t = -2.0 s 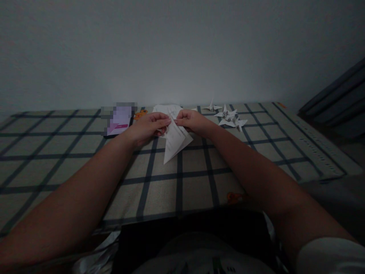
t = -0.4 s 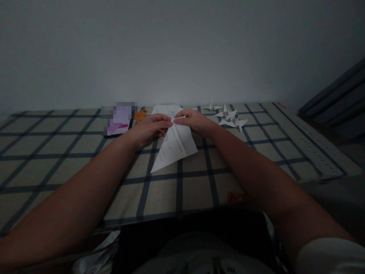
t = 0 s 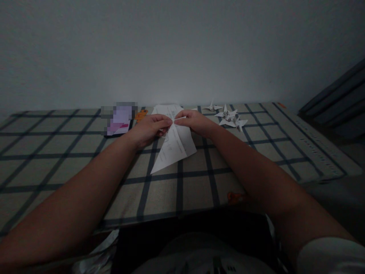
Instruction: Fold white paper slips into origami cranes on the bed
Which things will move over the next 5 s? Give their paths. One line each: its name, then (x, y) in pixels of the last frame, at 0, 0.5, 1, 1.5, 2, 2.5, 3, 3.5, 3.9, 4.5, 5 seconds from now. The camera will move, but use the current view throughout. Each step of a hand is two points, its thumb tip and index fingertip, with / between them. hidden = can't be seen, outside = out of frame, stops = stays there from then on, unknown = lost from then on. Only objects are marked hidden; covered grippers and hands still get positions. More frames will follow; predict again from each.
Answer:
white printed paper sheet: (174, 145) (173, 147) (174, 148) (171, 143) (171, 140) (170, 136) (170, 135) (170, 131) (171, 131) (170, 125) (167, 128)
left hand: (173, 124)/(170, 126) (171, 125)/(170, 128) (172, 124)/(168, 127) (171, 121)/(168, 122) (173, 123)/(170, 123) (171, 119)/(168, 120) (171, 120)/(169, 121) (168, 115)/(167, 117) (172, 119)/(173, 121) stops

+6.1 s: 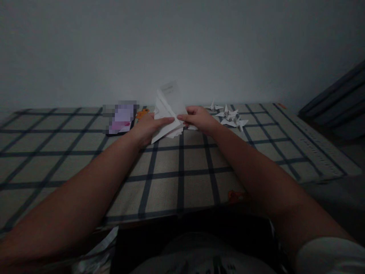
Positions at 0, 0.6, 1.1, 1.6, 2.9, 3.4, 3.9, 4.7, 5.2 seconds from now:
white printed paper sheet: (168, 114) (168, 115) (163, 115) (161, 116) (172, 110) (174, 116) (173, 119) (165, 108) (167, 112)
narrow white paper strip: hidden hidden (178, 107) (183, 92) hidden hidden hidden hidden hidden
left hand: (174, 120)/(173, 115) (175, 121)/(173, 114) (173, 117)/(171, 112) (169, 114)/(168, 109) (171, 117)/(165, 97) unknown
right hand: (177, 118)/(180, 119) (176, 118)/(180, 121) (174, 116)/(179, 118) (187, 100)/(189, 111) (176, 111)/(181, 116) (172, 109)/(182, 116) (177, 106)/(185, 112) (184, 114)/(181, 106) (180, 127)/(173, 112)

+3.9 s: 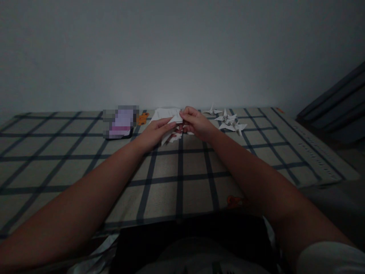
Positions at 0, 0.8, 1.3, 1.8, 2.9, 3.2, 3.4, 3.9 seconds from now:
white printed paper sheet: (173, 125) (165, 113) (167, 117) (168, 111) (173, 123) (173, 123) (173, 123) (177, 122)
left hand: (177, 123)/(181, 125) (161, 113)/(163, 104) (160, 110)/(170, 107) (163, 108)/(174, 109) (177, 125)/(175, 118) (177, 125)/(174, 118) (177, 124)/(175, 119) (176, 121)/(173, 125)
right hand: (177, 112)/(185, 118) (184, 120)/(181, 111) (180, 132)/(172, 117) (176, 120)/(175, 123) (176, 112)/(184, 119) (176, 112)/(184, 120) (177, 111)/(184, 119) (180, 105)/(187, 116)

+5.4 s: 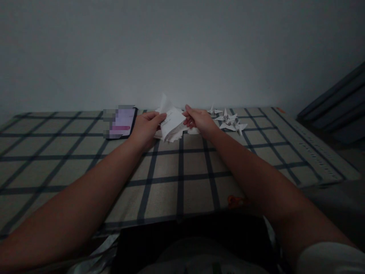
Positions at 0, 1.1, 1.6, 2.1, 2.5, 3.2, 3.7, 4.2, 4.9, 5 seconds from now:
white printed paper sheet: (172, 121) (170, 124) (169, 127) (169, 127) (171, 121) (175, 123) (178, 120) (181, 116) (186, 109) (183, 114)
left hand: (168, 115)/(166, 120) (165, 110)/(163, 113) (160, 107)/(158, 109) (154, 106)/(152, 110) (167, 110)/(166, 118) (174, 123)/(170, 128) (176, 120)/(174, 127) (177, 124)/(177, 128) (174, 126)/(179, 122) (173, 122)/(179, 122)
right hand: (182, 105)/(182, 118) (175, 123)/(181, 126) (175, 125)/(181, 129) (175, 127)/(181, 130) (177, 119)/(182, 124) (179, 109)/(184, 121) (179, 113)/(185, 120) (184, 108)/(188, 115) (188, 104)/(192, 112) (184, 109)/(189, 115)

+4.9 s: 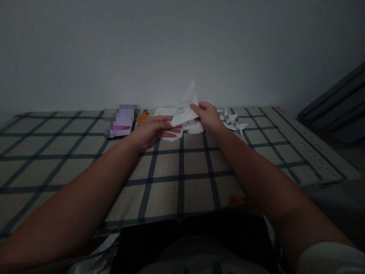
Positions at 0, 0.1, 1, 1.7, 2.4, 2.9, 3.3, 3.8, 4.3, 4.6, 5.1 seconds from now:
white printed paper sheet: (186, 109) (183, 113) (175, 133) (179, 132) (178, 124) (171, 115) (177, 123) (170, 119) (168, 113) (166, 111) (171, 117)
left hand: (175, 125)/(180, 121) (173, 121)/(179, 122) (177, 124)/(173, 128) (179, 127)/(175, 132) (176, 123)/(172, 126) (167, 112)/(168, 115) (176, 119)/(176, 116) (171, 115)/(171, 114) (163, 111)/(164, 107) (160, 112)/(163, 107) (160, 105)/(169, 110)

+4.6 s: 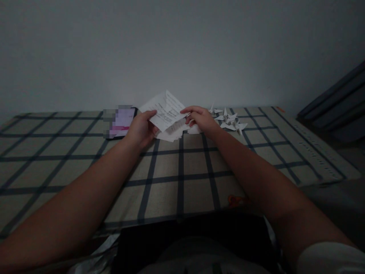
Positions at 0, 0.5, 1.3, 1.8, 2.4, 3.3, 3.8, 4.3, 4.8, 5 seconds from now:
white printed paper sheet: (165, 111) (170, 118) (173, 113) (178, 120) (179, 128) (180, 129) (175, 124) (177, 125) (174, 122) (173, 121)
left hand: (159, 112)/(162, 108) (159, 105)/(168, 110) (173, 119)/(172, 113) (174, 118)/(174, 114) (179, 128)/(176, 130) (179, 128)/(174, 135) (177, 123)/(175, 127) (177, 124)/(175, 128) (175, 120)/(172, 125) (173, 118)/(171, 124)
right hand: (189, 116)/(181, 113) (179, 115)/(183, 119) (182, 114)/(188, 107) unknown

